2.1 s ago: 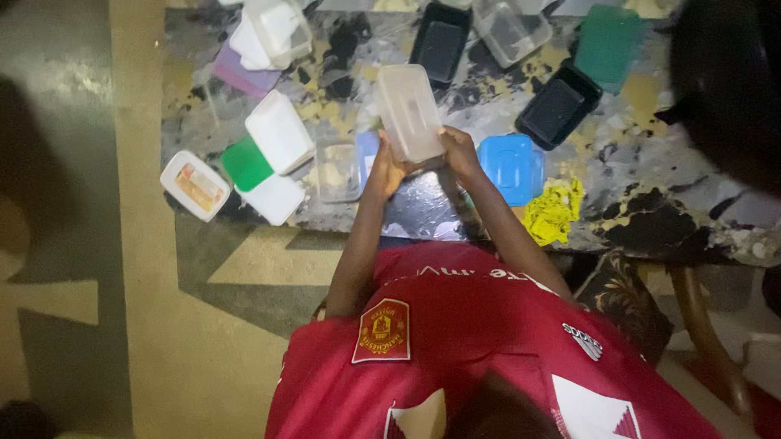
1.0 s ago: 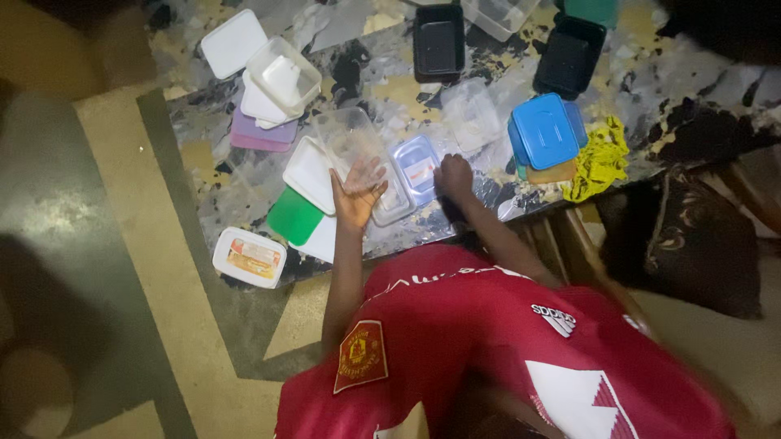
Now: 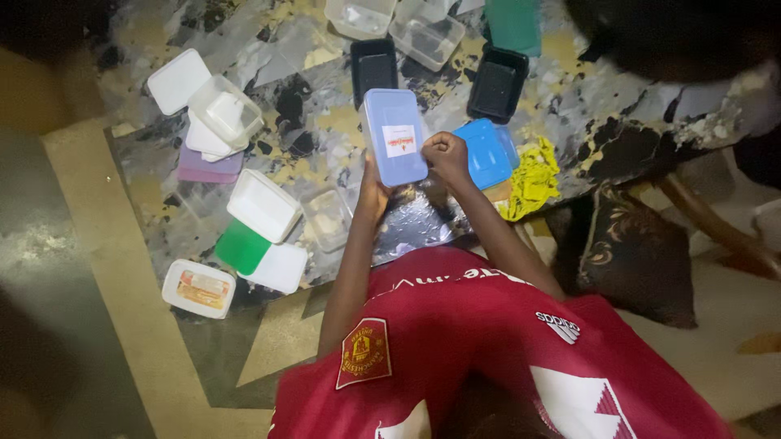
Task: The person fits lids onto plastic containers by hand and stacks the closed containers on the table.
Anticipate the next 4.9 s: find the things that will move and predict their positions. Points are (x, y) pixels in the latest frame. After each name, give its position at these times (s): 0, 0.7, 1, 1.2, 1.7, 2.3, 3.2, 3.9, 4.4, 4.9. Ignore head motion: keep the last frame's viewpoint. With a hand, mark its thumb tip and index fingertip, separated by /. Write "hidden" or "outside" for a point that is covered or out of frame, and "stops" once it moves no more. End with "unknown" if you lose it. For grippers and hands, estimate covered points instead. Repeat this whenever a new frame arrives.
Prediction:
clear ribbed plastic container: (390, 140) (397, 129) (374, 145) (364, 155) (337, 175) (344, 162) (368, 121) (342, 117) (345, 113) (355, 108)
pale blue lid with white label: (397, 137) (401, 126) (373, 148) (364, 176) (325, 199) (327, 183) (373, 142) (338, 138) (335, 134) (345, 126)
left hand: (365, 157)/(386, 147) (390, 150)/(383, 135) (366, 158)/(356, 145) (365, 184)/(343, 157) (333, 197)/(314, 167) (337, 183)/(330, 148) (377, 156)/(353, 125) (349, 159)/(343, 136) (334, 155)/(337, 124) (347, 148)/(352, 118)
right hand: (424, 151)/(425, 149) (425, 130)/(416, 125) (398, 147)/(395, 131) (397, 145)/(383, 127) (346, 203)/(342, 153) (363, 190)/(371, 180) (425, 132)/(435, 117) (397, 155)/(406, 131) (398, 156)/(407, 146) (389, 162)/(408, 118)

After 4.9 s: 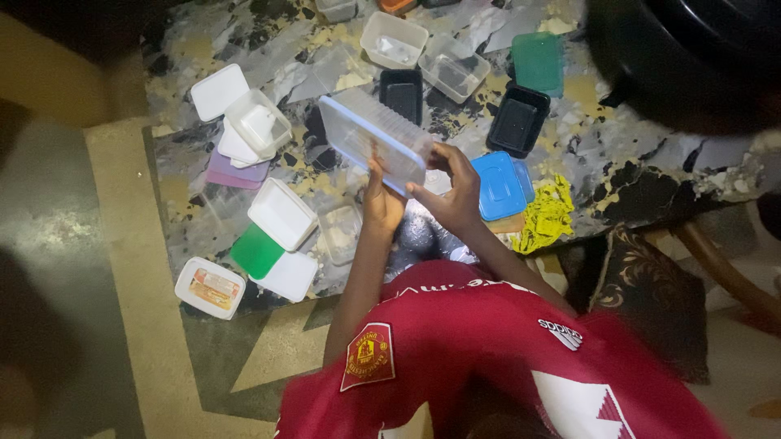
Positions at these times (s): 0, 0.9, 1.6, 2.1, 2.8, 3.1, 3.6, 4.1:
clear ribbed plastic container: (381, 132) (402, 157) (257, 265) (146, 311) (12, 260) (0, 230) outside outside
pale blue lid with white label: (370, 148) (403, 161) (252, 265) (137, 312) outside outside outside outside
left hand: (369, 168)/(376, 140) (394, 185)/(392, 166) (235, 300)/(227, 282) (132, 353)/(145, 346) outside outside outside outside
right hand: (408, 185)/(429, 145) (446, 187)/(458, 141) (300, 236)/(303, 230) (147, 283)/(143, 275) (45, 231)/(50, 225) (39, 213)/(51, 205) (46, 144)/(60, 139) outside

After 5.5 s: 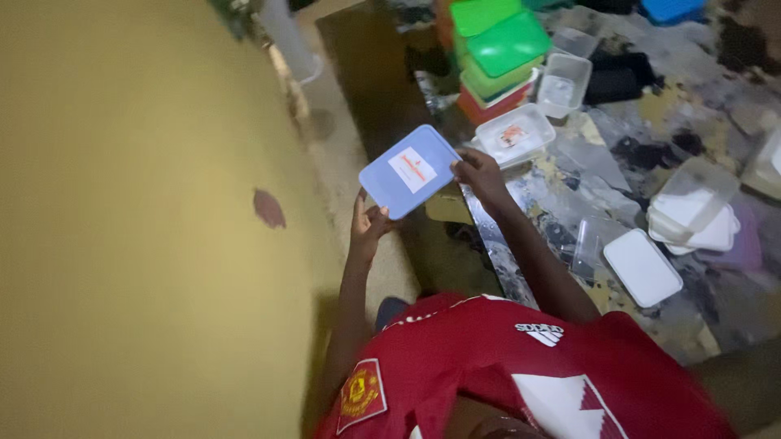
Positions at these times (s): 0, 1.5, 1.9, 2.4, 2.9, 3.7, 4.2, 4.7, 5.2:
clear ribbed plastic container: (410, 173) (513, 32) stops
pale blue lid with white label: (410, 171) (518, 25) stops
left hand: (386, 208)/(364, 186) (461, 70)/(468, 45) (456, 139)/(468, 141) (551, 254)/(557, 256) (608, 374)/(616, 375) outside outside outside outside
right hand: (455, 165)/(450, 158) (577, 40)/(588, 43) (572, 164)/(568, 166) (604, 344)/(599, 334) outside/(640, 438) outside outside outside outside

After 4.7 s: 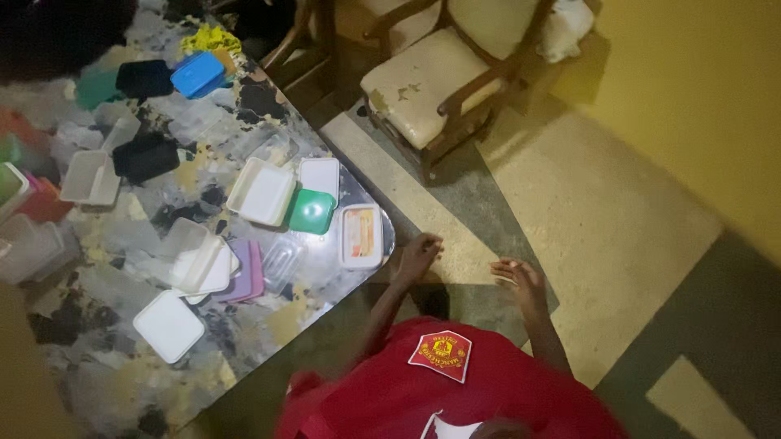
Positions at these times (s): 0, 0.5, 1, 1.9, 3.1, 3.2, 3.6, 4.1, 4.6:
dark blue translucent lid: hidden hidden hidden (172, 20) (95, 13) (86, 40) (74, 73) (74, 91) (74, 74)
left hand: (439, 244)/(440, 241) (436, 127)/(435, 123) (360, 98)/(358, 99) (193, 54)/(192, 57) (187, 68)/(184, 84) (179, 70)/(177, 86) (194, 79)/(197, 94) (202, 83)/(203, 95) (159, 77)/(162, 94)
right hand: (512, 261)/(503, 259) (499, 126)/(493, 133) (399, 27)/(396, 37) (220, 30)/(218, 32) (112, 18)/(102, 16) (117, 43)/(102, 40) (97, 85)/(66, 74) (122, 106)/(70, 103) (122, 87)/(81, 85)

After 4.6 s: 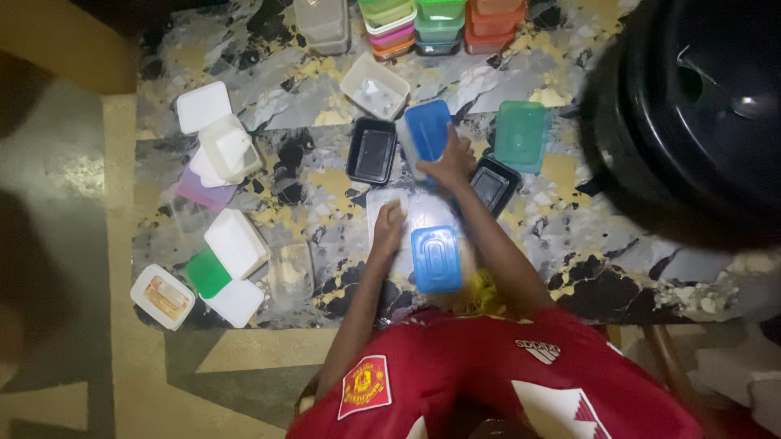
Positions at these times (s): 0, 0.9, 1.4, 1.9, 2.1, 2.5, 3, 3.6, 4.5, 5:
dark blue translucent lid: (431, 129) (329, 210) (294, 215) (288, 200) (269, 205) (250, 214) (340, 257) (399, 262) (285, 270) (124, 364)
clear rectangular plastic container: (421, 141) (346, 198) (316, 201) (314, 183) (311, 178) (297, 182) (358, 207) (407, 220) (304, 256) (166, 338)
left hand: (404, 215)/(399, 205) (322, 215)/(313, 195) (291, 215)/(299, 195) (286, 209)/(310, 189) (281, 210)/(313, 189) (280, 212)/(316, 189) (328, 249)/(323, 208) (383, 247)/(372, 205) (255, 275)/(271, 260) (120, 369)/(134, 347)
right hand: (420, 169)/(453, 125) (348, 223)/(362, 184) (331, 218)/(332, 203) (305, 206)/(319, 177) (281, 230)/(308, 183) (273, 264)/(296, 199) (363, 245)/(390, 178) (434, 228)/(441, 192) (324, 253)/(324, 226) (157, 359)/(165, 306)

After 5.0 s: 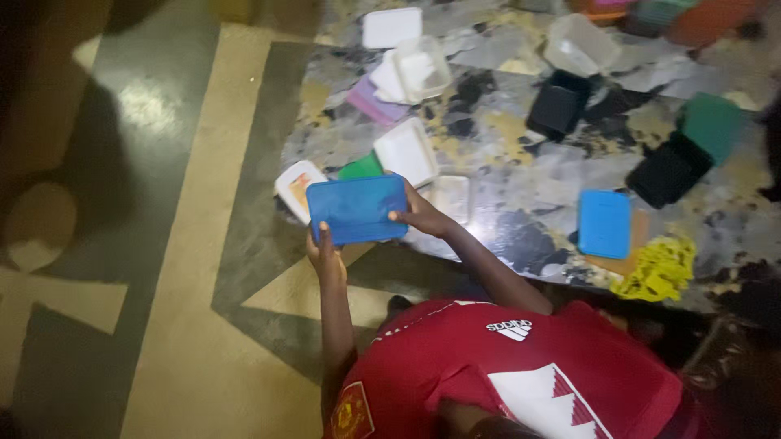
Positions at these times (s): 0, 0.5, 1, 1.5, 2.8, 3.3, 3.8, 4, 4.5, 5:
dark blue translucent lid: (356, 210) (258, 177) (192, 79) (183, 25) outside outside outside outside outside outside
clear rectangular plastic container: (358, 213) (262, 182) (196, 86) (186, 31) outside outside outside outside outside outside
left hand: (323, 224)/(320, 215) (228, 195)/(233, 191) (152, 85)/(176, 86) (143, 2)/(173, 0) outside outside outside outside outside outside
right hand: (389, 214)/(388, 173) (283, 175)/(287, 141) (219, 58)/(232, 56) (208, 26)/(226, 34) outside outside outside outside outside outside

